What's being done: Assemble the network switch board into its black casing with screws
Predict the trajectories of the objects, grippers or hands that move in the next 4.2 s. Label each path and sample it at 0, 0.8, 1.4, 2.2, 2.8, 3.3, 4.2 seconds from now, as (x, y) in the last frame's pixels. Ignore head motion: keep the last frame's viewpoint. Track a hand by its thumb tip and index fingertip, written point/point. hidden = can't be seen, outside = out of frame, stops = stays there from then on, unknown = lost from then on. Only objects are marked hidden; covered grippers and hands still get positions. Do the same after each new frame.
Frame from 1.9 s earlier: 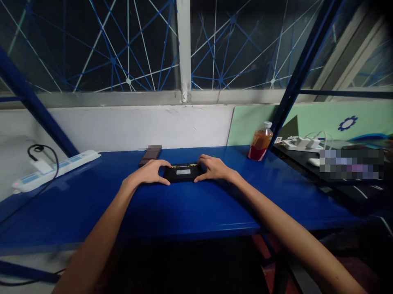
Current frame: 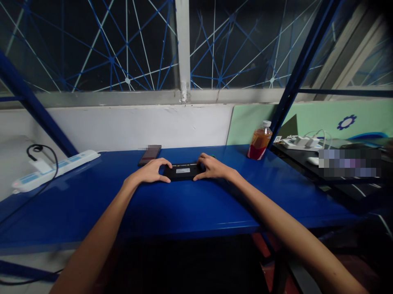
left hand: (170, 180)/(172, 169) (170, 180)/(174, 167) (169, 181)/(174, 167) (169, 181)/(174, 166) (169, 181)/(175, 167) (169, 181)/(175, 166) (173, 180)/(177, 163)
right hand: (195, 181)/(198, 167) (194, 181)/(198, 167) (195, 181)/(198, 167) (194, 181)/(197, 166) (195, 182)/(197, 166) (194, 180)/(194, 162) (200, 159)/(202, 151)

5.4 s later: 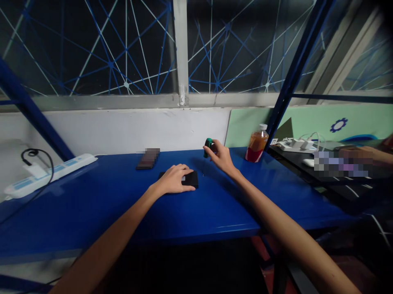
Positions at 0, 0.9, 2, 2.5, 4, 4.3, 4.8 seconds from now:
black switch casing with label: (183, 179) (182, 180) (182, 180) (183, 179) (183, 167) stops
left hand: (196, 188)/(196, 171) (194, 174)/(194, 175) (193, 171)/(194, 173) (198, 190)/(199, 166) (194, 173)/(190, 153) stops
right hand: (205, 147)/(207, 146) (207, 143)/(207, 142) (209, 143)/(208, 143) (215, 138)/(216, 141) (217, 137)/(222, 134) stops

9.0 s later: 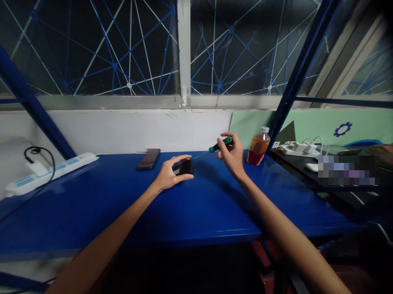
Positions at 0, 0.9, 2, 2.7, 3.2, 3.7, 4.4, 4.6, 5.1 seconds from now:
black switch casing with label: (182, 169) (183, 169) (184, 170) (183, 169) (183, 169) (184, 171) (180, 180) stops
left hand: (193, 175)/(192, 157) (194, 176)/(193, 157) (195, 177)/(194, 157) (194, 177)/(193, 156) (194, 176)/(193, 156) (194, 179)/(194, 158) (195, 190)/(199, 169) (195, 191)/(199, 169) (197, 181)/(198, 173)
right hand: (220, 140)/(222, 136) (220, 139)/(225, 133) (220, 139)/(222, 134) (219, 141)/(222, 133) (216, 143)/(223, 132) (214, 142)/(219, 137) (214, 153)/(213, 148) (214, 153)/(214, 148) (212, 149)/(215, 145)

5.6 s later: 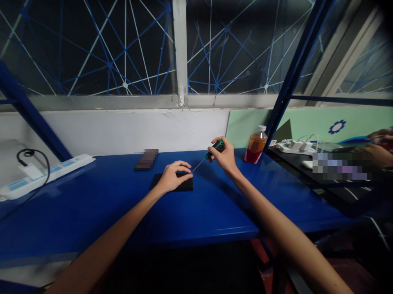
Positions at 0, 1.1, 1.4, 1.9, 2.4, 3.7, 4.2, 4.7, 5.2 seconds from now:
black switch casing with label: (177, 182) (177, 182) (177, 180) (179, 176) (177, 169) stops
left hand: (192, 175)/(192, 174) (194, 180)/(194, 164) (194, 190)/(195, 168) (191, 184)/(192, 161) (188, 173)/(186, 154) stops
right hand: (210, 149)/(213, 143) (210, 146)/(214, 142) (215, 144)/(219, 139) (214, 143)/(219, 139) (212, 143)/(217, 139) (213, 144)/(216, 137) (215, 141)/(216, 137) (215, 142)/(216, 136) (215, 143)/(218, 139)

